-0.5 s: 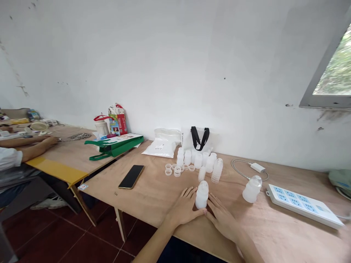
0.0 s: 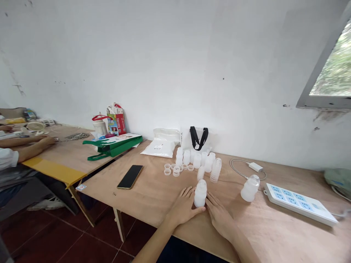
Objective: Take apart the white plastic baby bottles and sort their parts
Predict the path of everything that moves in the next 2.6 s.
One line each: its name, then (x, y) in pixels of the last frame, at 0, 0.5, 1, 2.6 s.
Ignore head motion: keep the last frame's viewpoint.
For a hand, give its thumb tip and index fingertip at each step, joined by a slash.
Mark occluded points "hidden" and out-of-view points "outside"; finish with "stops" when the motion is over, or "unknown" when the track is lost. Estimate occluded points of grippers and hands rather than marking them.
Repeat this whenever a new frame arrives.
white plastic baby bottle: (200, 196) (200, 196) (200, 196) (231, 189)
clear dome bottle cap: (202, 185) (202, 185) (202, 185) (234, 180)
right hand: (211, 210)/(201, 196) (208, 208)/(201, 196) (208, 207)/(201, 197) (230, 195)/(233, 198)

